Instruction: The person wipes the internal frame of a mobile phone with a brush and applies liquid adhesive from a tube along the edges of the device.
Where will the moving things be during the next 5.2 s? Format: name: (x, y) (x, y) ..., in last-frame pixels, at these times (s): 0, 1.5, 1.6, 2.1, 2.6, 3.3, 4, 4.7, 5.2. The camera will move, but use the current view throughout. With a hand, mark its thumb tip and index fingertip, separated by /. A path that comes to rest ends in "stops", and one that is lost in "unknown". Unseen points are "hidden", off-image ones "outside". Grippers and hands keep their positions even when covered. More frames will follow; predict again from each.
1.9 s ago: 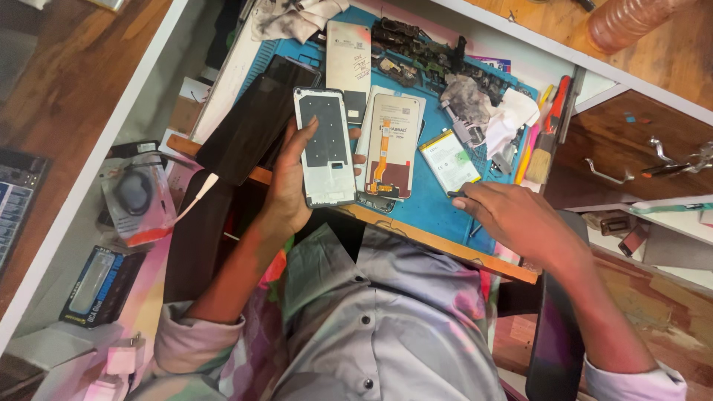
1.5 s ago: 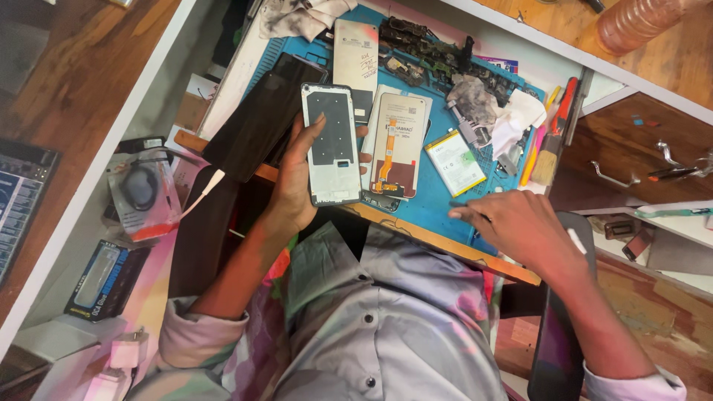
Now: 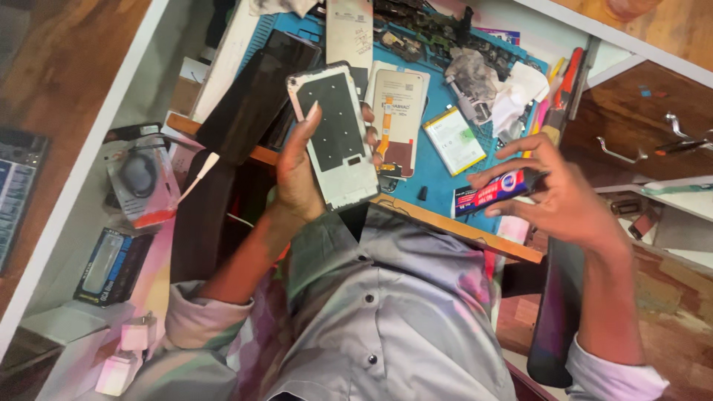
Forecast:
phone internal frame: (333, 136) (355, 182) (357, 182) (360, 184) (383, 215) (400, 218) (402, 233) stops
black and red glue tube: (498, 189) (451, 195) (502, 196) (540, 183) (502, 186) (506, 205) (496, 212) (504, 216) (495, 224)
left hand: (312, 106)/(354, 89) (393, 204)/(357, 124) (395, 205)/(361, 127) (395, 220)/(353, 104) (373, 286)/(378, 148) (401, 292)/(393, 149) (384, 298)/(409, 142) (394, 286)/(408, 142) (387, 269)/(410, 135)
right hand: (497, 212)/(507, 161) (490, 212)/(472, 211) (522, 197)/(512, 199) (579, 163)/(554, 174) (544, 157)/(504, 165) (527, 163)/(501, 185) (540, 205)/(468, 178) (539, 216)/(476, 181) (524, 234)/(503, 166)

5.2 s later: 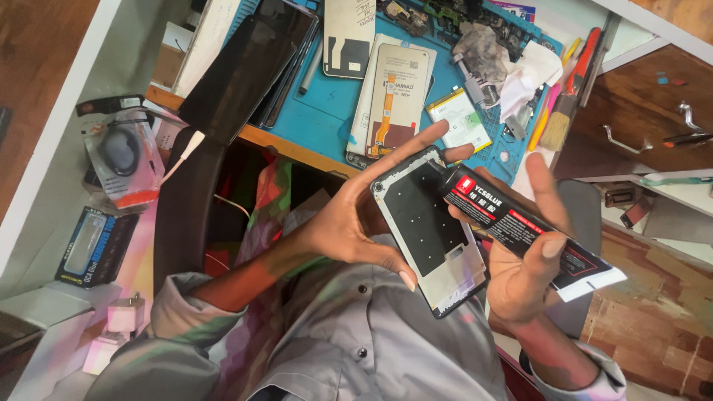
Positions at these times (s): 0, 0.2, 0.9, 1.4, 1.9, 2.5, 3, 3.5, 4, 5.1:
black and red glue tube: (524, 228) (518, 225) (514, 229) stops
left hand: (410, 277)/(438, 126) (411, 277)/(437, 129) (408, 285)/(439, 135) (408, 286)/(438, 136) (406, 286)/(437, 138) stops
right hand: (562, 245)/(533, 163) (552, 240)/(502, 172) (554, 242)/(495, 190) (551, 240)/(495, 192) (542, 240)/(497, 191) (537, 238)/(496, 190) (538, 240)/(496, 193) (538, 240)/(496, 199) (537, 237)/(499, 192) (545, 241)/(503, 190)

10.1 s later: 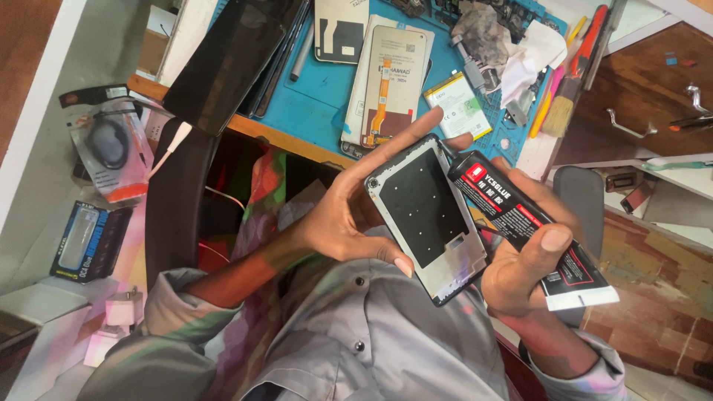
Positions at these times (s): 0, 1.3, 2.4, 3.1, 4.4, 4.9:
phone internal frame: (427, 219) (437, 223) (411, 188) (409, 184) stops
black and red glue tube: (524, 222) (534, 148) (441, 249) (422, 249) (416, 248) (417, 246)
left hand: (406, 276)/(426, 120) (401, 155)/(475, 164) (386, 155)/(445, 131) (382, 147)/(436, 130) stops
right hand: (554, 229)/(517, 186) (594, 143)/(526, 132) (447, 254)/(427, 207) (421, 253)/(406, 208) (415, 254)/(403, 210) (416, 251)/(404, 207)

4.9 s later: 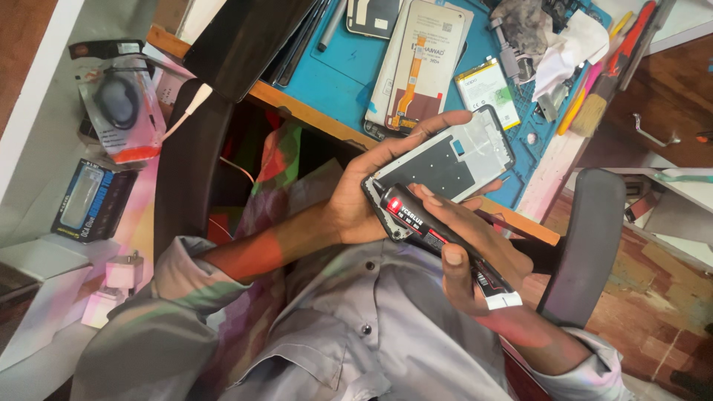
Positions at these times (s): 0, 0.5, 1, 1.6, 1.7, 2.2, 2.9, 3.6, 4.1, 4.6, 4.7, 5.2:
black and red glue tube: (448, 238) (451, 237) (453, 234) (453, 235) (455, 234) (461, 230) (460, 233) (463, 233) (467, 228) (463, 231) (459, 233) (466, 230)
right hand: (449, 243)/(436, 196) (452, 240)/(440, 194) (457, 237)/(443, 190) (460, 239)/(444, 192) (460, 237)/(445, 190) (468, 233)/(450, 186) (466, 238)/(449, 189) (471, 234)/(456, 188) (475, 231)/(457, 184) (471, 233)/(456, 184) (462, 238)/(449, 189) (473, 232)/(457, 187)

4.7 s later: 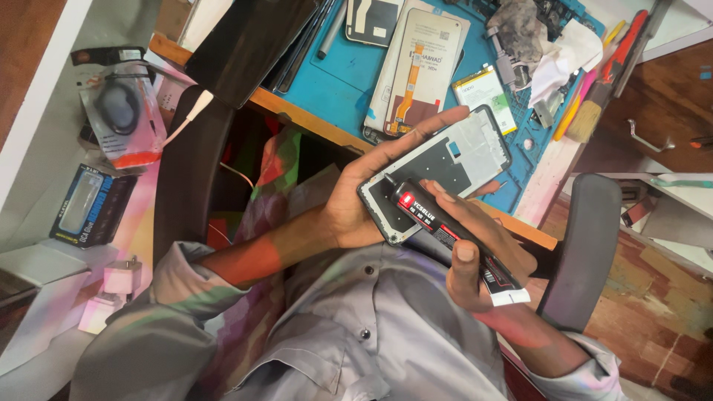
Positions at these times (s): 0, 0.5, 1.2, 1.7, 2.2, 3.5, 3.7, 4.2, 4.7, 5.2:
black and red glue tube: (456, 237) (462, 235) (466, 232) (466, 231) (470, 228) (475, 231) (472, 233) (476, 231) stops
right hand: (458, 242)/(445, 193) (469, 236)/(453, 191) (471, 237)/(459, 187) (472, 234)/(458, 186) (479, 232)/(464, 185) (477, 240)/(468, 187) (476, 241)/(465, 188) (478, 239)/(469, 187) stops

